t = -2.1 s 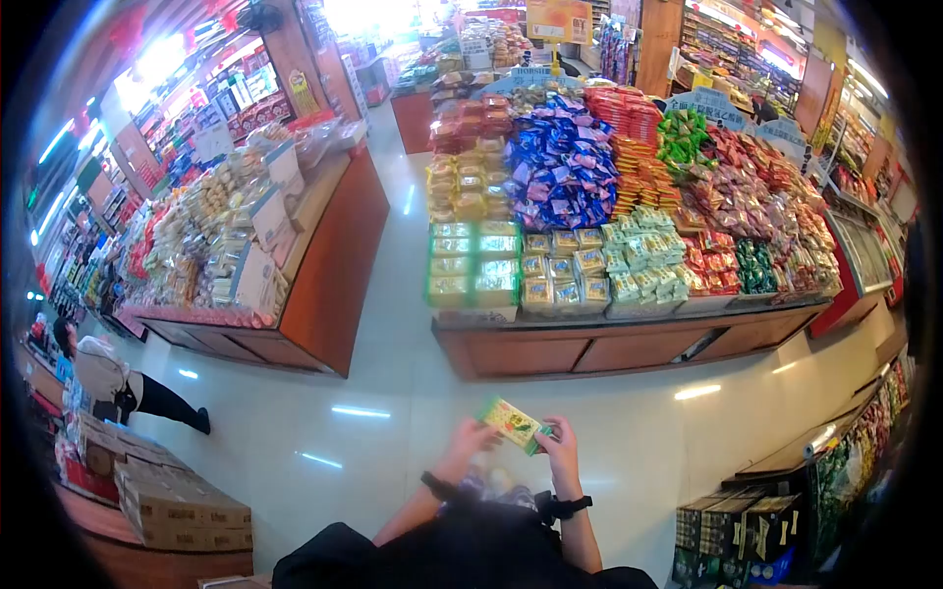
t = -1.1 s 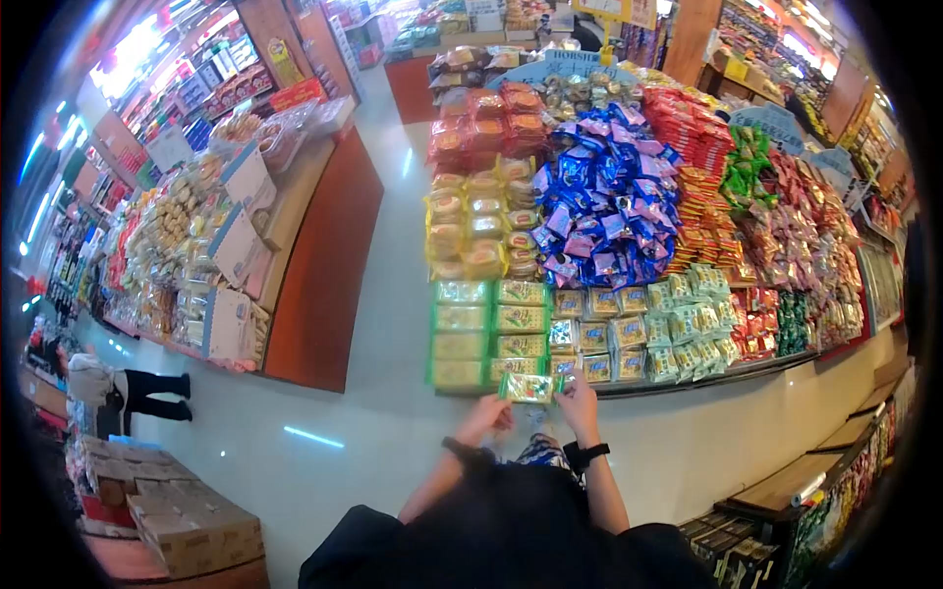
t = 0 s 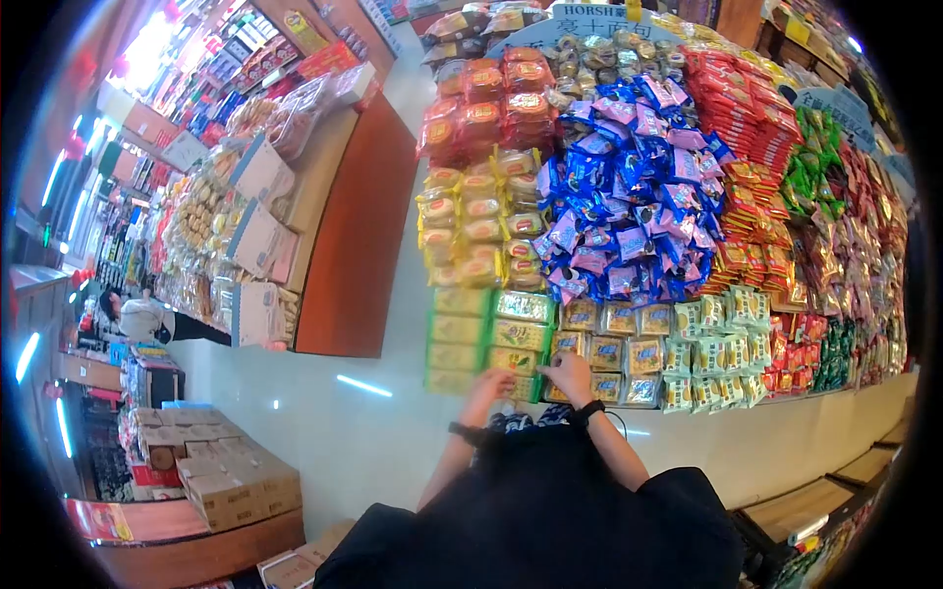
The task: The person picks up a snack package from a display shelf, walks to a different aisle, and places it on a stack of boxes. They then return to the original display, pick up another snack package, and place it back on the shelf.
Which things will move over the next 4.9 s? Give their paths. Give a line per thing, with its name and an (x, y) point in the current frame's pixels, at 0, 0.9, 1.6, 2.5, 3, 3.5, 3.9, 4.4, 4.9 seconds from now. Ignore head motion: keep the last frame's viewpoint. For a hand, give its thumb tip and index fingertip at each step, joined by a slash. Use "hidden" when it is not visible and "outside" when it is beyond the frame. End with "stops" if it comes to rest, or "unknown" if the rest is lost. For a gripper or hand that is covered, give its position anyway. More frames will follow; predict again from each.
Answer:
left hand: (504, 371)/(511, 374) (506, 444)/(515, 443) outside/(493, 588) outside outside outside outside outside outside
right hand: (539, 369)/(555, 371) (509, 520)/(512, 519) outside/(464, 588) outside outside outside outside outside outside

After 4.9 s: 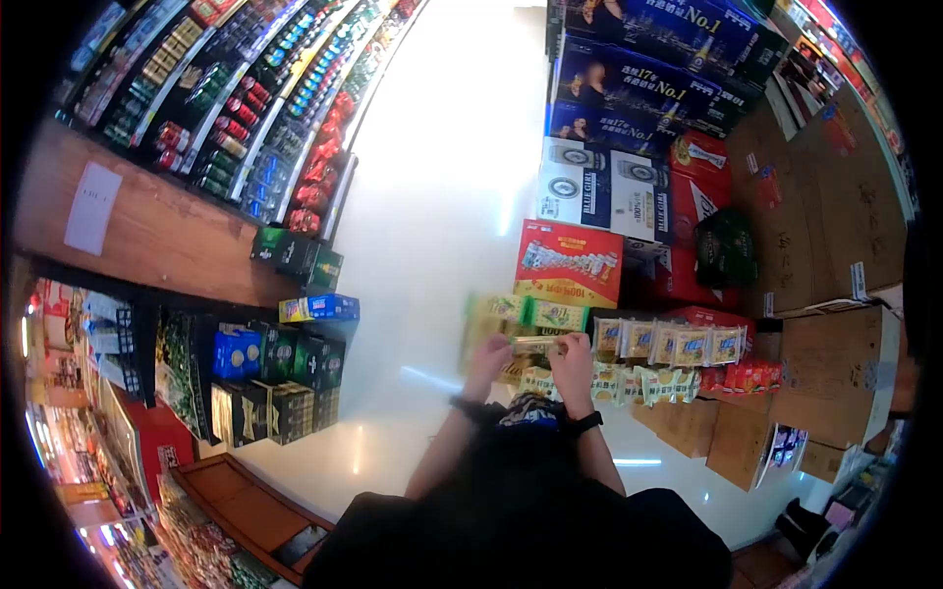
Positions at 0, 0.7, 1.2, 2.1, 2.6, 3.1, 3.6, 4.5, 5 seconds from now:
green and yellow snack package: (533, 345) (408, 465) (421, 576) outside outside outside outside stops
left hand: (508, 348)/(507, 338) (398, 492)/(391, 483) outside outside outside outside outside outside outside
right hand: (552, 351)/(556, 343) (410, 468)/(402, 464) (399, 583)/(391, 581) outside outside outside outside outside outside

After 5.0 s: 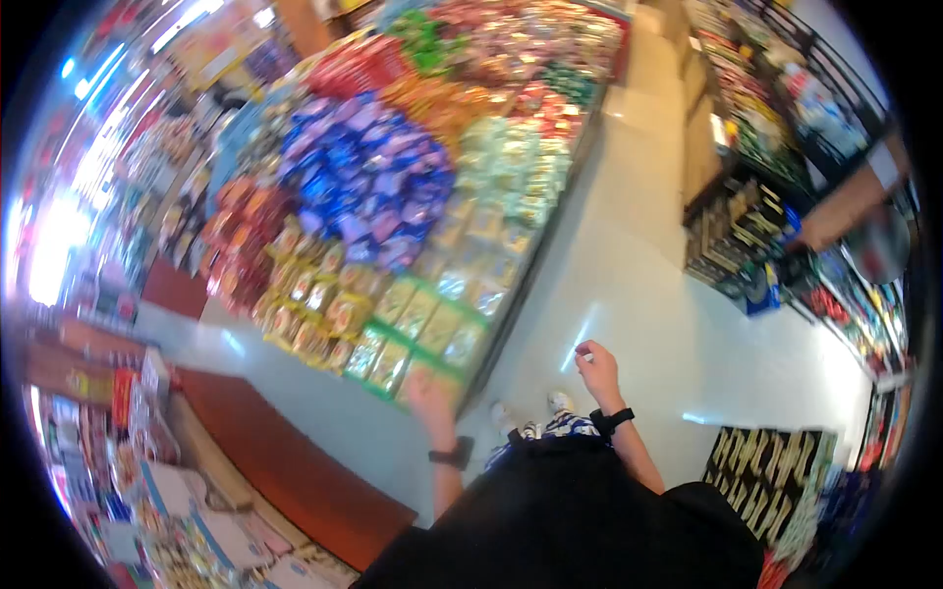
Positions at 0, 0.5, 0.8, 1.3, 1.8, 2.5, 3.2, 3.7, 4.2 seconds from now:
green and yellow snack package: hidden hidden hidden hidden (831, 446) (831, 446) (831, 445) (834, 438) (838, 396)
left hand: (433, 383)/(427, 372) (648, 371)/(650, 371) (724, 394)/(724, 393) (779, 423)/(778, 426) (818, 403)/(816, 406) (837, 405)/(835, 407) (840, 437)/(840, 436) (842, 430)/(840, 428) (842, 391)/(839, 389)
right hand: (576, 357)/(577, 351) (683, 396)/(680, 392) (750, 419)/(745, 417) (759, 473)/(757, 472) (807, 451)/(805, 451) (821, 446)/(819, 448) (837, 454)/(834, 458) (840, 447)/(839, 449) (851, 400)/(850, 401)

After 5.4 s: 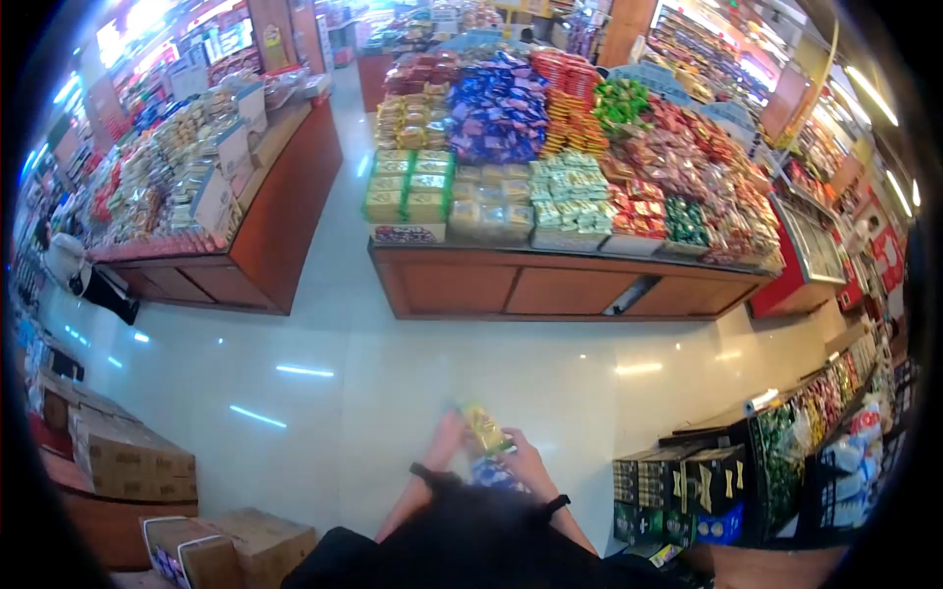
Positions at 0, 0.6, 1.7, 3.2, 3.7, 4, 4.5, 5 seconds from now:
green and yellow snack package: (485, 428) (473, 297) (385, 199) stops
left hand: (469, 415)/(470, 410) (452, 286)/(452, 287) (411, 192)/(399, 197) (409, 199)/(396, 199) (475, 268)/(468, 261) (503, 397)/(505, 391) (464, 567)/(466, 567) outside
right hand: (495, 451)/(502, 433) (493, 296)/(494, 289) (449, 200)/(450, 194) (456, 197)/(461, 204) (548, 355)/(547, 360) (523, 523)/(522, 523) outside outside

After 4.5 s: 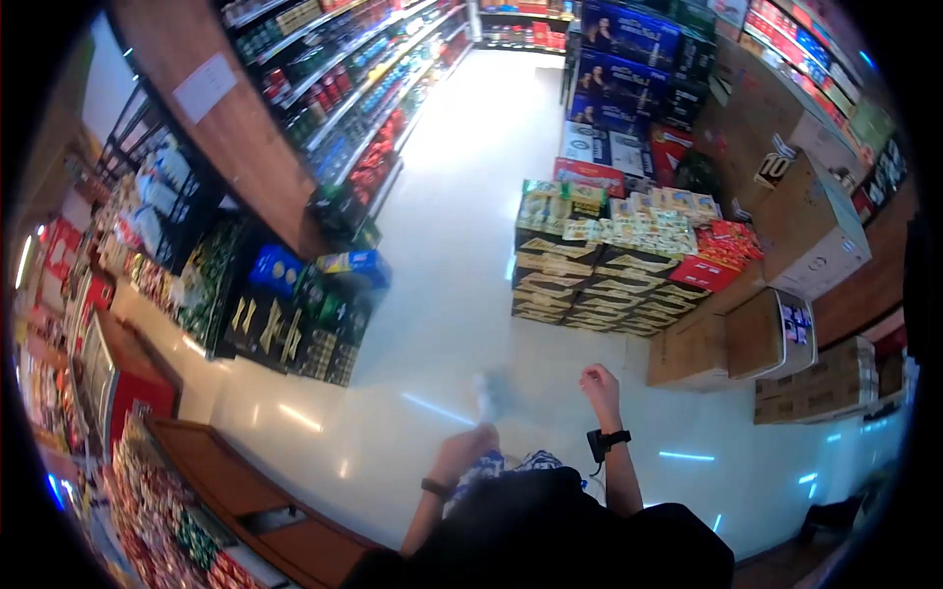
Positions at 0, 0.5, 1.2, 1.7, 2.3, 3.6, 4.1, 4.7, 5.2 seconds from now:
green and yellow snack package: (586, 193) (586, 193) (586, 193) (586, 191) (586, 188) (475, 532) outside outside outside
left hand: (492, 443)/(491, 437) (514, 310)/(513, 309) (550, 209)/(552, 212) (579, 188)/(574, 187) (571, 188)/(570, 187) (491, 557)/(481, 559) outside outside outside
right hand: (584, 376)/(583, 374) (578, 298)/(577, 297) (587, 217)/(589, 213) (596, 201)/(600, 199) (596, 192)/(597, 188) (461, 513)/(457, 514) outside outside outside

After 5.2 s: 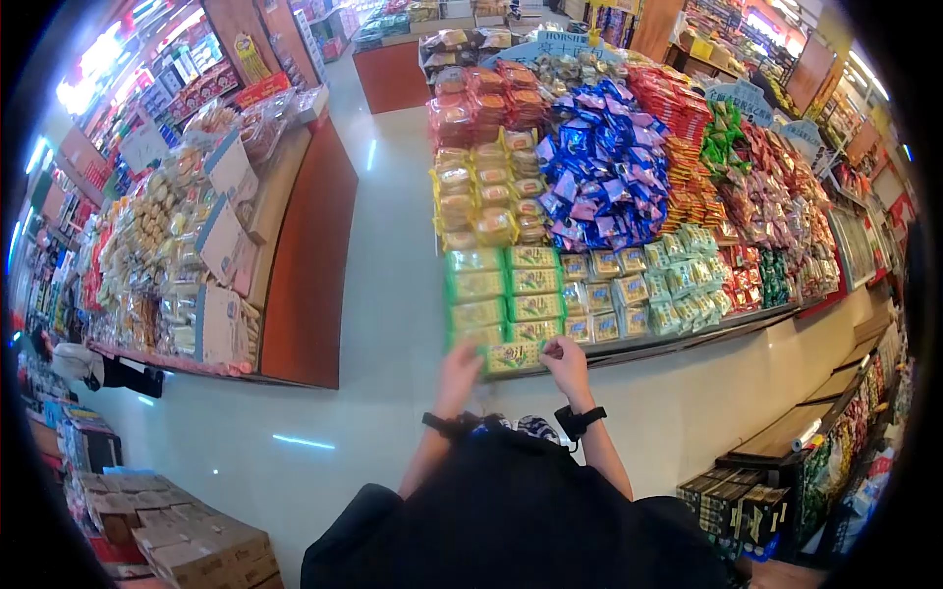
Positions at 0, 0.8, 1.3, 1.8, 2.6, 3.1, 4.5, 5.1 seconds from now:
green and yellow snack package: (513, 356) (474, 258) (476, 261) (476, 261) hidden hidden hidden hidden
left hand: (480, 358)/(478, 344) (450, 263)/(447, 255) (450, 261)/(444, 257) (575, 407)/(579, 406) outside outside outside unknown
right hand: (542, 356)/(548, 349) (495, 273)/(498, 259) (515, 288)/(522, 271) (602, 444)/(607, 437) outside outside outside unknown

